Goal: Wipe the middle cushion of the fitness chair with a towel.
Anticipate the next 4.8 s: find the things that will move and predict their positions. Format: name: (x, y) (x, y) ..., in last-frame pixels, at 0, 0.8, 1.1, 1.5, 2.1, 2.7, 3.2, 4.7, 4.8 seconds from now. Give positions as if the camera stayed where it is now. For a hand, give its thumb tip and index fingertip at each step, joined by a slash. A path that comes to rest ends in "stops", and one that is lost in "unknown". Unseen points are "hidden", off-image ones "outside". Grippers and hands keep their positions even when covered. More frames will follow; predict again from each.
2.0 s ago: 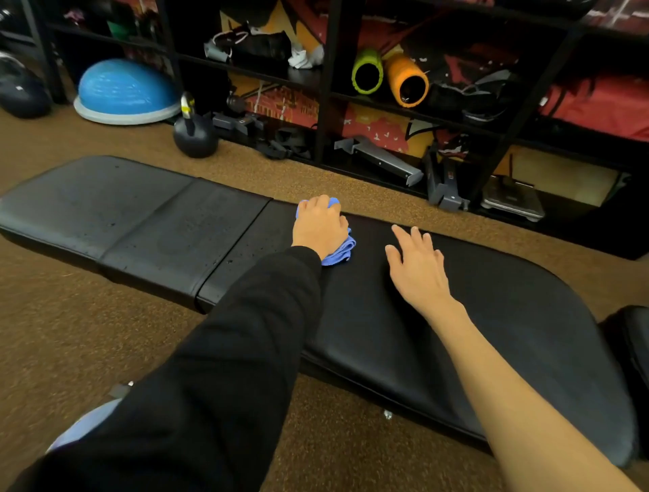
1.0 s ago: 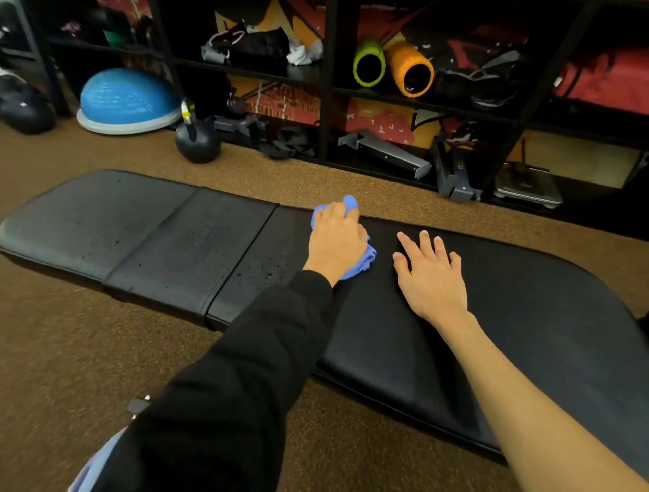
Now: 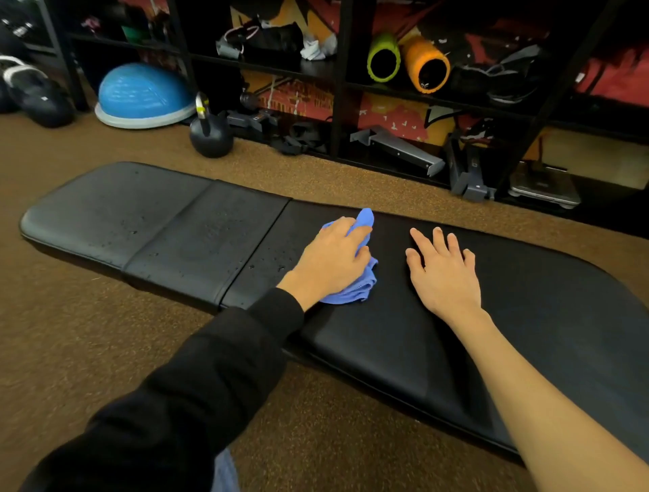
blue towel: (351, 266) (343, 282) (311, 251) (345, 271) (315, 245) (297, 281) (329, 296) (302, 265) (291, 285)
left hand: (365, 246)/(359, 234) (354, 260)/(356, 238) (319, 227)/(312, 214) (354, 253)/(343, 245) (321, 221)/(307, 213) (313, 260)/(315, 242) (337, 281)/(334, 268) (312, 241)/(300, 232) (303, 260)/(295, 247)

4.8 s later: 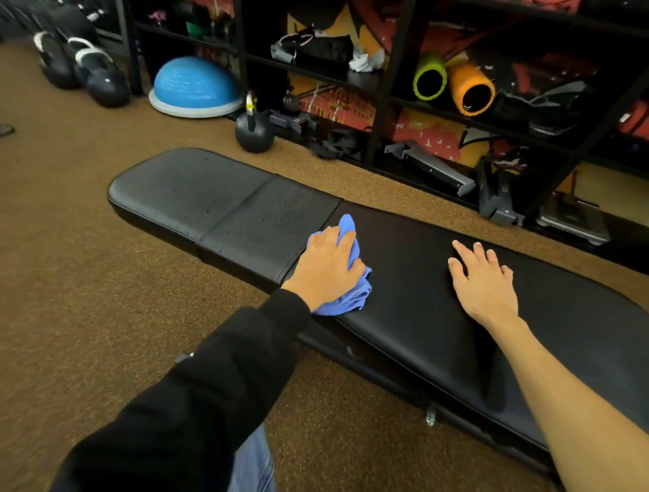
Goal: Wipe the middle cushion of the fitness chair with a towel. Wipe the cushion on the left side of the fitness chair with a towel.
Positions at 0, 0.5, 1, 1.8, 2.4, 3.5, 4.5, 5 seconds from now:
blue towel: (343, 276) (354, 256) (331, 294) (351, 274) (350, 265) (325, 307) (309, 294) (347, 252)
left hand: (359, 254)/(347, 243) (364, 236)/(351, 223) (349, 269)/(346, 248) (364, 252)/(351, 243) (360, 244)/(349, 232) (345, 273)/(348, 250) (306, 252)/(312, 229) (264, 228)/(255, 201)
right hand: (455, 260)/(458, 241) (455, 260)/(458, 241) (456, 261)/(459, 243) (457, 262)/(459, 244) (457, 262)/(460, 243) (409, 246)/(411, 228) (305, 268)/(311, 243) (329, 206)/(344, 192)

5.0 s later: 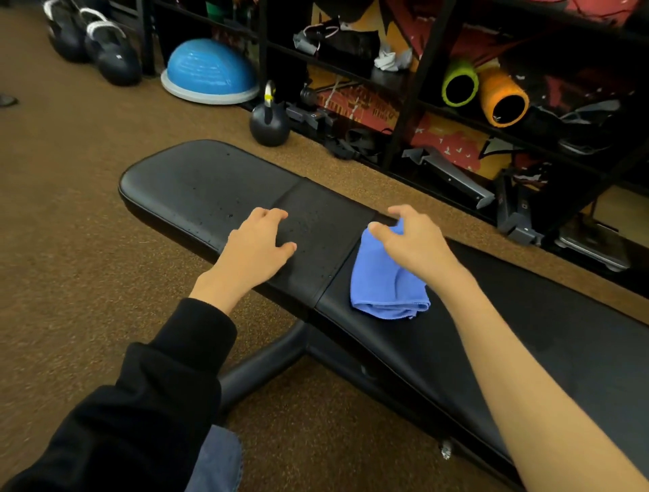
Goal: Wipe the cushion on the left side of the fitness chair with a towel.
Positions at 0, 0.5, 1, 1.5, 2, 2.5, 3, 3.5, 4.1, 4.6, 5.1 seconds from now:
blue towel: (386, 276) (370, 230) (381, 246) (351, 223) (359, 219) (358, 239) (362, 227) (378, 254) (366, 296) (367, 265) (368, 303)
left hand: (296, 242)/(287, 209) (292, 246)/(272, 217) (292, 245)/(273, 211) (294, 244)/(274, 211) (293, 244)/(275, 211) (295, 243)/(276, 210) (296, 243)/(276, 211) (295, 244)/(276, 210) (295, 245)/(276, 211) (294, 244)/(276, 211) (283, 240)/(276, 212)
right hand: (373, 224)/(386, 207) (367, 206)/(365, 189) (365, 221)/(358, 216) (330, 199)/(324, 193) (339, 192)/(335, 191) (334, 220)/(321, 212) (341, 199)/(339, 190) (356, 229)/(350, 216) (336, 272)/(324, 255) (345, 233)/(340, 224) (341, 275)/(328, 256)

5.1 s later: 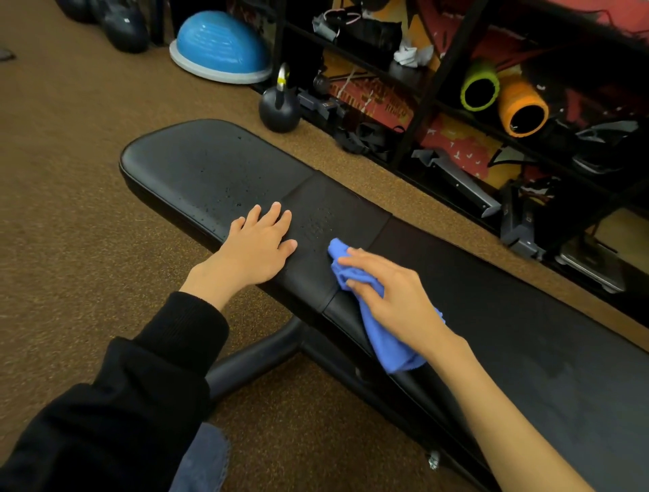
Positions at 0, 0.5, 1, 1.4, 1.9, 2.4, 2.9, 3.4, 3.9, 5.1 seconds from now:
blue towel: (379, 312) (352, 316) (381, 260) (373, 285) (378, 232) (370, 264) (364, 222) (380, 252) (346, 227) (366, 233)
left hand: (293, 237)/(288, 206) (280, 233)/(293, 207) (280, 233)/(294, 208) (283, 233)/(295, 207) (293, 236)/(295, 207) (294, 235)/(294, 206) (296, 237)/(296, 207) (297, 239)/(285, 203) (298, 238)/(286, 203) (301, 242)/(281, 199)
right hand: (354, 280)/(342, 258) (311, 283)/(311, 252) (365, 226)/(363, 209) (339, 254)/(330, 232) (362, 199)/(356, 191) (338, 234)/(327, 215) (349, 191)/(348, 186) (356, 224)/(346, 204) (325, 197)/(322, 182) (341, 205)/(337, 187)

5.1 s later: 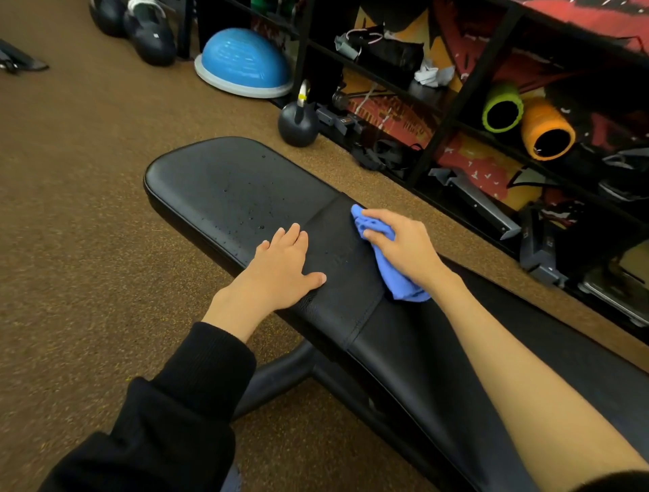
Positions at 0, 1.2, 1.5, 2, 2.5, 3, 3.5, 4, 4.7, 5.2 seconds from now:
blue towel: (391, 262) (357, 254) (355, 272) (351, 252) (331, 286) (346, 249) (331, 267) (306, 295) (304, 301) (338, 265)
left hand: (325, 271)/(305, 224) (315, 248)/(305, 235) (350, 236)/(333, 217) (385, 235)/(349, 218) (346, 270)/(351, 248) (378, 234)/(370, 223) (358, 237)/(350, 224) (328, 276)/(334, 254) (321, 286)/(325, 267) (370, 249)/(377, 225)
right hand: (367, 231)/(363, 212) (330, 209)/(331, 210) (396, 222)/(389, 212) (417, 263)/(416, 245) stops

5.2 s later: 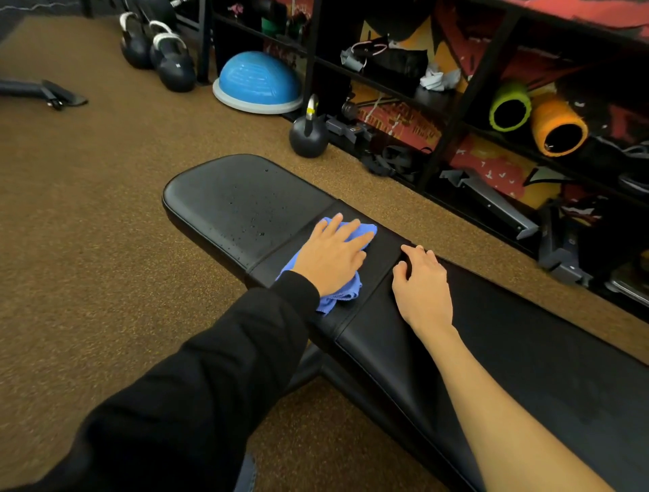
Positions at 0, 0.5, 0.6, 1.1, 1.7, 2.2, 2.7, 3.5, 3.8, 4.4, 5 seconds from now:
blue towel: (333, 266) (300, 268) (315, 256) (326, 296) (324, 284) (315, 263) (310, 260) (343, 241) (341, 218) (333, 244) (304, 271)
left hand: (360, 250)/(368, 228) (317, 242)/(320, 223) (330, 230)/(328, 203) (351, 262)/(364, 244) (331, 252)/(345, 247) (316, 218)/(316, 199) (197, 213)/(179, 204) (215, 225)/(184, 212) stops
right hand: (405, 262)/(406, 246) (405, 261)/(405, 245) (404, 261)/(405, 245) (404, 263)/(405, 246) (402, 263)/(405, 244) (333, 217)/(327, 205) (283, 229)/(305, 209) (318, 217)/(314, 213) (319, 192)/(322, 181) (303, 219)/(303, 217) (271, 242)/(269, 237)

